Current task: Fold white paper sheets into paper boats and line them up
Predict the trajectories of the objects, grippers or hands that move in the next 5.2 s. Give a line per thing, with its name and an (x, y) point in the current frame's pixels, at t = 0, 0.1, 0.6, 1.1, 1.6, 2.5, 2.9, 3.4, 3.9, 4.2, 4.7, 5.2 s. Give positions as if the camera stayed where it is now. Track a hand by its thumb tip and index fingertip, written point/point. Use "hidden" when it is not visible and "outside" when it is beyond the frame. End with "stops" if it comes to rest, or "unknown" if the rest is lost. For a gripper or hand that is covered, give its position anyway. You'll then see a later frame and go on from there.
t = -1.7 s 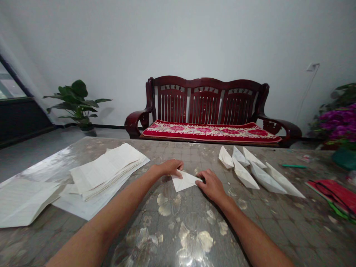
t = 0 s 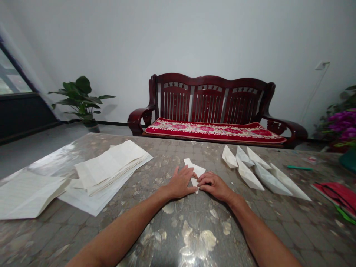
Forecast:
partly folded white paper sheet: (195, 173) (195, 173) (195, 173) (195, 173) (194, 173) (195, 174) (197, 177) (199, 169) (194, 171) (195, 170) (195, 171) (192, 165)
left hand: (196, 190)/(196, 180) (196, 190)/(196, 180) (197, 192)/(196, 180) (197, 192)/(197, 180) (197, 192)/(195, 180) (197, 186)/(190, 164) (198, 187)/(191, 165) (193, 180)/(196, 170) (190, 181)/(192, 175) (190, 179)/(192, 176) (189, 177)/(190, 166) (187, 173)/(183, 159)
right hand: (199, 187)/(197, 188) (199, 186)/(198, 188) (200, 184)/(198, 183) (200, 187)/(197, 183) (202, 178)/(200, 178) (202, 176)/(203, 164) (206, 174)/(206, 174) (206, 169)/(209, 171) (213, 166)/(209, 166) (210, 169)/(207, 168) (208, 170)/(208, 168) (209, 169)/(210, 169)

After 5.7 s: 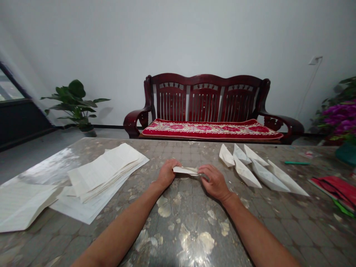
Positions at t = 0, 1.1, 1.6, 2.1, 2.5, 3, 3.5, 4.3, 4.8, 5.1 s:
partly folded white paper sheet: (187, 171) (185, 168) (186, 168) (186, 168) (185, 167) (185, 169) (185, 170) (191, 161) (188, 171) (188, 170)
left hand: (177, 169)/(182, 169) (184, 183)/(192, 176) (187, 180)/(194, 177) (189, 181)/(194, 178) (193, 183)/(196, 178) (188, 179)/(192, 176) (174, 164)/(174, 158) (180, 158)/(177, 156) (173, 165)/(178, 166) (187, 176)/(184, 166)
right hand: (204, 177)/(197, 174) (198, 182)/(191, 175) (202, 177)/(197, 175) (202, 174)/(200, 167) (201, 174)/(199, 176) (199, 177)/(199, 180) (202, 174)/(203, 180) (206, 169)/(206, 172) (192, 183)/(194, 186) (190, 186)/(189, 186)

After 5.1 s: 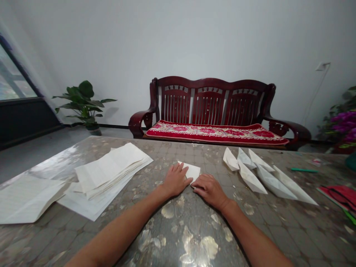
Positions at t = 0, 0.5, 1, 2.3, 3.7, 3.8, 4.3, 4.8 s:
partly folded white paper sheet: (191, 172) (192, 173) (192, 173) (191, 174) (188, 164) (190, 163) (186, 167) (189, 177)
left hand: (190, 178)/(187, 168) (193, 186)/(187, 167) (193, 182)/(189, 169) (193, 183)/(190, 169) (185, 171)/(189, 166) (186, 172)/(191, 166) (187, 170)/(183, 164) (183, 170)/(186, 167)
right hand: (194, 189)/(192, 188) (197, 186)/(196, 187) (197, 184)/(197, 180) (199, 176)/(197, 171) (191, 175)/(194, 163) (194, 174)/(195, 162) (194, 172)/(189, 163) (197, 173)/(193, 165)

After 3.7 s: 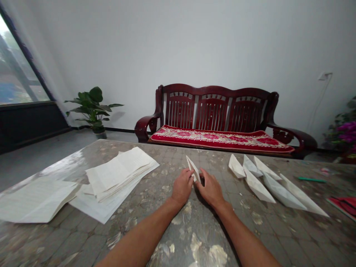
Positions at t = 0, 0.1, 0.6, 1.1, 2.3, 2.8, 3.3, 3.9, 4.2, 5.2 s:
partly folded white paper sheet: (194, 169) (196, 168) (192, 172) (195, 183) (195, 183) (195, 184) (195, 182) (195, 183) (195, 182) (193, 182)
left hand: (191, 177)/(195, 172) (193, 177)/(197, 172) (193, 175)/(189, 169) (189, 176)/(192, 172) (187, 183)/(193, 184) (192, 183)/(192, 184) (195, 191)/(197, 180) (195, 184)/(196, 174) (190, 180)/(192, 171) (188, 177)/(190, 177)
right hand: (197, 181)/(199, 169) (200, 179)/(201, 167) (200, 178)/(196, 168) (203, 179)/(198, 171) (202, 183)/(200, 186) (202, 187)/(201, 184) (200, 185)/(197, 182) (198, 181)/(197, 171) (202, 185)/(201, 174) (200, 184)/(196, 182)

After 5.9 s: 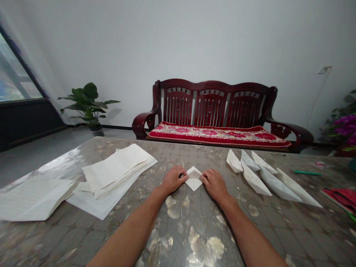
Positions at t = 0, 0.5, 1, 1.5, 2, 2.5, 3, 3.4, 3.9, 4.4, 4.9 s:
left hand: (187, 177)/(186, 178) (183, 176)/(184, 177) (183, 175)/(183, 177) (183, 173)/(182, 176) (182, 173)/(181, 175) (182, 174)/(187, 167) (185, 176)/(192, 174) (193, 184)/(199, 177) (195, 188)/(195, 176) (197, 186)/(196, 175) (198, 184)/(197, 172)
right hand: (202, 176)/(203, 179) (204, 176)/(203, 179) (206, 175)/(206, 178) (206, 172)/(207, 176) (207, 172)/(208, 175) (206, 174)/(204, 173) (203, 174)/(198, 176) (201, 177)/(198, 177) (205, 182)/(202, 179) (201, 181)/(195, 174) (202, 180)/(199, 171)

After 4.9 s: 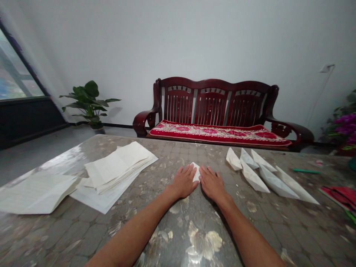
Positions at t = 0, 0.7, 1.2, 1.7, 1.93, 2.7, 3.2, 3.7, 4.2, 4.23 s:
partly folded white paper sheet: (195, 173) (197, 174) (195, 174) (198, 180) (200, 167) (198, 172) stops
left hand: (198, 181)/(197, 169) (198, 173)/(197, 163) (193, 169)/(195, 164) (194, 178)/(191, 175) (191, 170)/(190, 171) (192, 178)/(196, 178) (191, 176)/(191, 177) (186, 172)/(184, 174) stops
right hand: (201, 177)/(199, 169) (203, 177)/(202, 169) (203, 176)/(203, 169) (205, 173)/(204, 166) (204, 169)/(208, 159) (205, 177)/(201, 177) (203, 177)/(203, 180) (204, 176)/(208, 180) stops

